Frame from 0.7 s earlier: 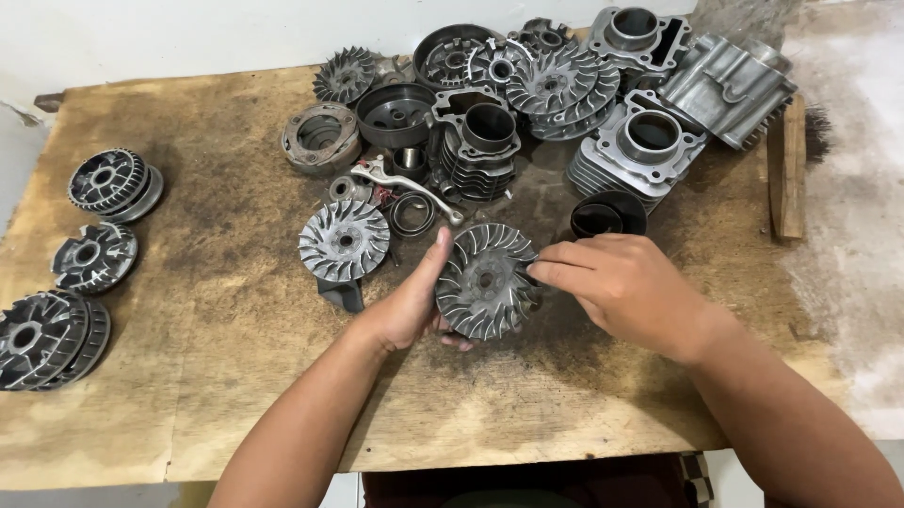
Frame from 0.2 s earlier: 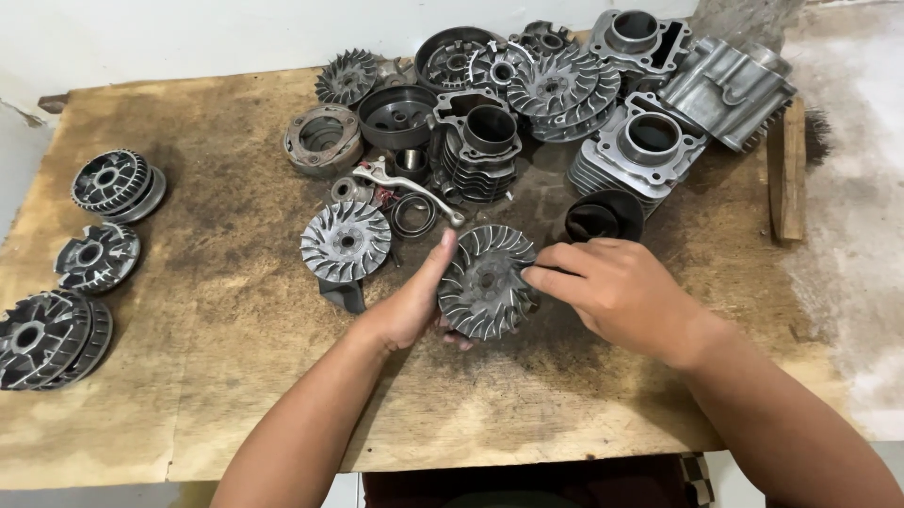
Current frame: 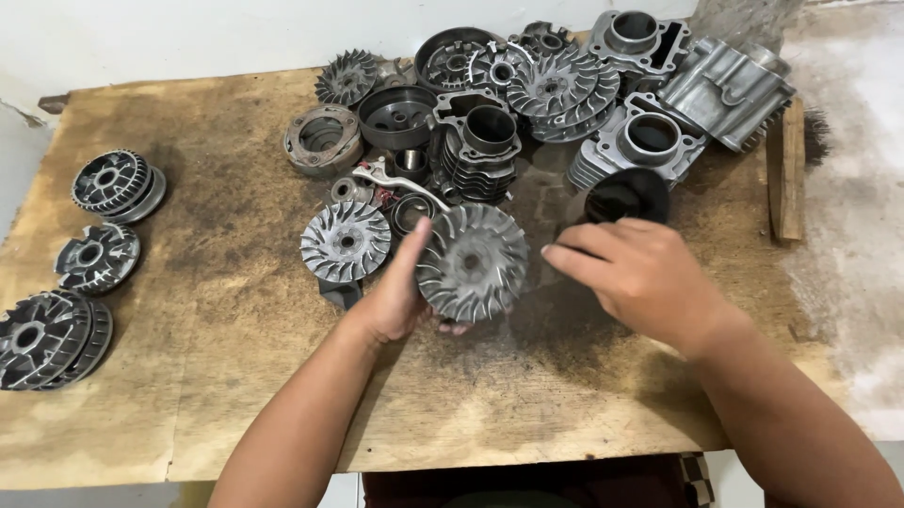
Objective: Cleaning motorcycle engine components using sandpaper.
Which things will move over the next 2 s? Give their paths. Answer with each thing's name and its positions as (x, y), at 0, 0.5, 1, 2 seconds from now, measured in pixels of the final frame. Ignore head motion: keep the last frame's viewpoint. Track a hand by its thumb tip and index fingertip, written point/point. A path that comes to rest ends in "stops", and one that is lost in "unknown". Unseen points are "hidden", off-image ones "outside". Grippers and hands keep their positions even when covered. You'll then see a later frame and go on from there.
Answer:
dark gray finned pulley face: (472, 262) (485, 261) (493, 271) (497, 275)
curled sandpaper sheet: (621, 209) (616, 177) (601, 172) (602, 183)
left hand: (420, 199)/(498, 250) (433, 222)/(489, 209) (446, 238)/(504, 232) (451, 239)/(507, 238)
right hand: (574, 249)/(551, 252) (561, 266)/(539, 260) (543, 271)/(524, 260) (550, 270)/(525, 255)

